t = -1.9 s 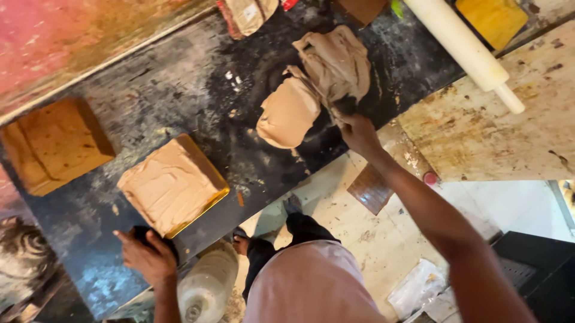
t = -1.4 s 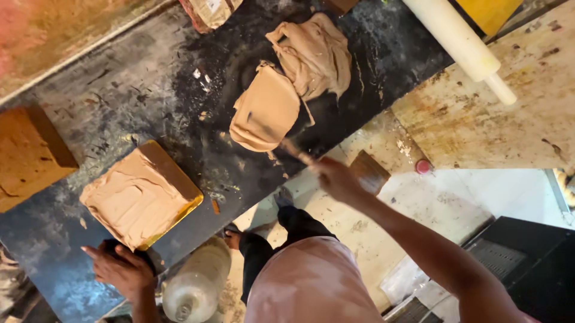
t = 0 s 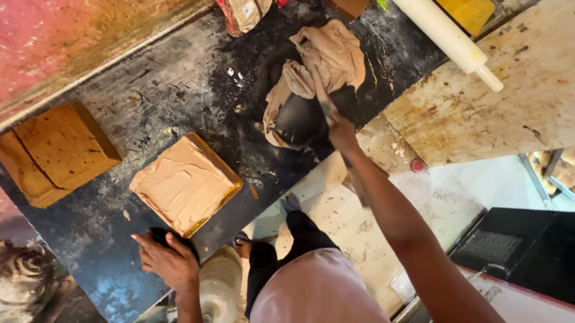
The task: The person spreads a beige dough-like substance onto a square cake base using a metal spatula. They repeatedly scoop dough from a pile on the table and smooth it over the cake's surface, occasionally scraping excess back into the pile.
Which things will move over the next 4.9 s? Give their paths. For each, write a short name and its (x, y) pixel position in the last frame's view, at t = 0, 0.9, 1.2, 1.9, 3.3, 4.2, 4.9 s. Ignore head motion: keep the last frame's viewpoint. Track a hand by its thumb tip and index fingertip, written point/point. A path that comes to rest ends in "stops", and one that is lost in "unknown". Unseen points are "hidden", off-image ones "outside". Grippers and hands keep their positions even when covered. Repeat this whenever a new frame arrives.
long metal spatula with wooden handle: (340, 136) (352, 144) (365, 153) (344, 144) (273, 143) (346, 166) (313, 175)
left hand: (169, 232)/(131, 235) (158, 242)/(126, 246) (161, 277)/(128, 284) (238, 219)/(204, 199) (269, 195)/(277, 201) (184, 252)/(162, 248) (208, 234)/(183, 226)
right hand: (333, 120)/(327, 105) (348, 149)/(336, 132) (359, 155)/(356, 134) (350, 156)/(341, 135) (354, 119)/(348, 100) (348, 172)/(340, 164) (305, 182)/(286, 174)

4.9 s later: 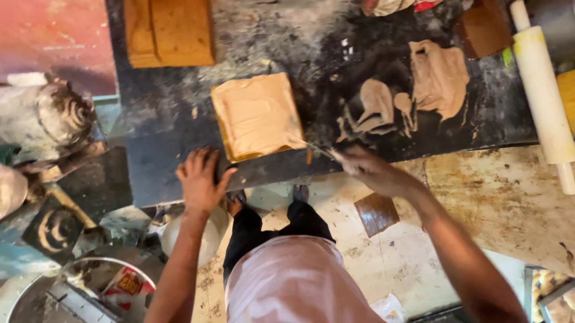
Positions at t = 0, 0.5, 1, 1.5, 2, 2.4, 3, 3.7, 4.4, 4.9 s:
long metal spatula with wooden handle: (359, 168) (307, 64) (303, 85) (288, 46) (330, 136) (366, 183) (404, 203) (270, 70) (287, 77) (292, 58)
left hand: (233, 169)/(215, 150) (234, 163)/(222, 148) (229, 161)/(220, 147) (228, 161)/(220, 147) (230, 162)/(214, 144) (226, 164)/(217, 149) (223, 162)/(216, 149) (216, 159)/(208, 146) stops
right hand: (348, 170)/(335, 154) (235, 123)/(237, 118) (239, 127)/(244, 123) (233, 99)/(237, 93) (251, 162)/(250, 157) (359, 171)/(364, 165) (375, 177)/(371, 174) (215, 120)/(219, 116) (233, 127)/(234, 122) (228, 110)/(229, 105)

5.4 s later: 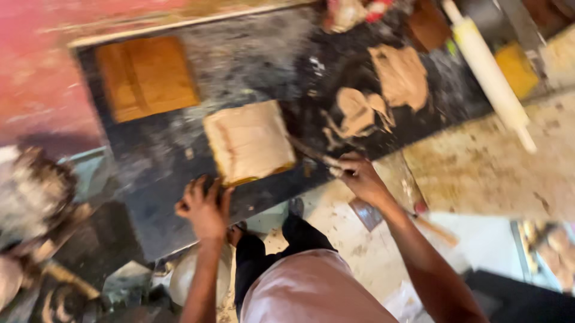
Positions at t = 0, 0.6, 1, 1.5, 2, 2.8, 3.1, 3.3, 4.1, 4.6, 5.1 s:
long metal spatula with wooden handle: (368, 187) (393, 164) (382, 164) (284, 107) (291, 112) (316, 105) (300, 109) (301, 118) (430, 161) (403, 171) (401, 174)
left hand: (231, 190)/(218, 181) (229, 190)/(220, 185) (229, 190)/(219, 183) (224, 188)/(214, 178) (223, 186)/(214, 178) (220, 190)/(208, 183) (202, 202)/(188, 188) (202, 202)/(187, 188) (206, 199)/(192, 186) (203, 197)/(187, 185) (208, 196)/(193, 182)
right hand: (332, 170)/(333, 162) (368, 149)/(365, 143) (334, 172)/(321, 165) (231, 165)/(233, 159) (243, 169)/(245, 162) (251, 158)/(245, 159) (258, 179)/(260, 170) (274, 183)/(274, 171) (405, 153)/(397, 143) (400, 173)/(396, 153) (376, 158)/(371, 148)

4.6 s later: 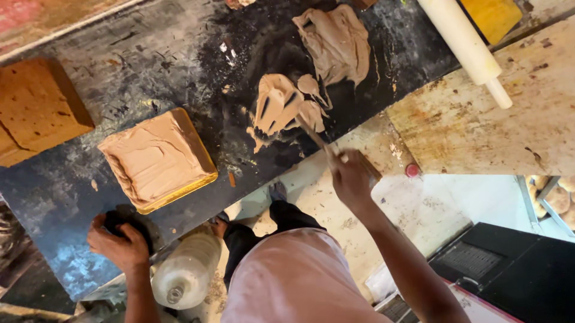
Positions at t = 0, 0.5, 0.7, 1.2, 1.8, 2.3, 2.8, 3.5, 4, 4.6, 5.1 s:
long metal spatula with wooden handle: (340, 170) (341, 173) (346, 146) (306, 133) (207, 156) (176, 128) (170, 129) (130, 53) (149, 120) (319, 95) (229, 102)
left hand: (124, 227)/(103, 219) (129, 225)/(108, 214) (132, 225)/(112, 215) (141, 215)/(120, 208) (150, 217)/(135, 206) (124, 218)/(116, 208) (120, 216)/(110, 205) (119, 217)/(110, 207) (120, 220)/(113, 211) (128, 219)/(124, 213) (137, 209)/(161, 196)
right hand: (337, 173)/(330, 151) (314, 157)/(305, 147) (314, 129)/(307, 118) (308, 136)/(307, 133) (209, 169)/(189, 162) (131, 196)/(137, 189) (131, 192)/(135, 183) (108, 132)/(112, 124) (139, 199)/(143, 189) (260, 151)/(258, 152) (199, 79)/(196, 87)

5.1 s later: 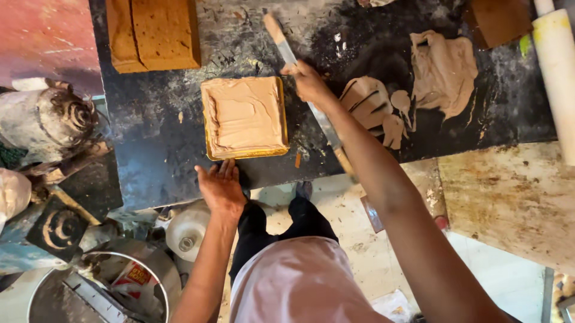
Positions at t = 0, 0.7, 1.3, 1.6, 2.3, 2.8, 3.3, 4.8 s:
long metal spatula with wooden handle: (311, 100) (330, 115) (317, 124) (354, 173) (404, 187) (387, 175) (364, 146) (400, 131)
left hand: (197, 167)/(216, 162) (186, 176)/(207, 167) (164, 158)/(172, 154) (160, 138)/(146, 124) (226, 193)/(230, 185) (195, 194)/(188, 183) (175, 166)/(153, 156) (350, 175)/(349, 178)
right hand: (293, 70)/(287, 76) (309, 79)/(302, 83) (298, 91)/(294, 99) (354, 134)/(343, 130) (403, 175)/(413, 156) (384, 173)/(386, 157) (360, 138)/(358, 123) (460, 92)/(461, 87)

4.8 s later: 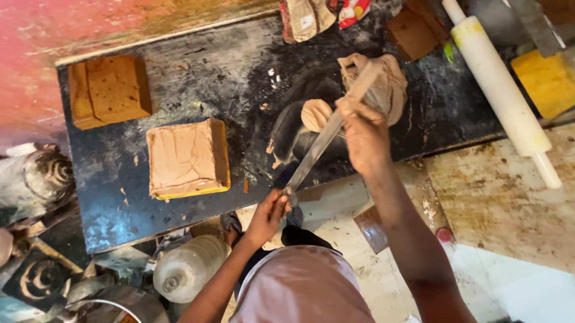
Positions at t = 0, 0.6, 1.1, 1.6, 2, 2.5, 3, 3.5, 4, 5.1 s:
long metal spatula with wooden handle: (314, 153) (259, 156) (300, 176) (299, 194) (310, 191) (317, 171) (328, 167) (327, 168) (338, 167) (354, 192)
left hand: (285, 199)/(288, 202) (247, 202)/(253, 207) (137, 175)/(143, 179) (175, 122)/(173, 127) (179, 123)/(170, 120) (181, 165)/(179, 174) (167, 135)/(164, 142) (174, 142)/(163, 140) (173, 228)/(172, 225) (159, 175)/(168, 171)
right hand: (348, 111)/(345, 107) (290, 148)/(294, 126) (290, 178)/(292, 164) (286, 202)/(292, 194) (296, 197)/(301, 188) (304, 174)/(306, 161) (314, 178)/(318, 164) (313, 177)/(317, 167) (321, 168)/(324, 153) (343, 185)/(340, 169)

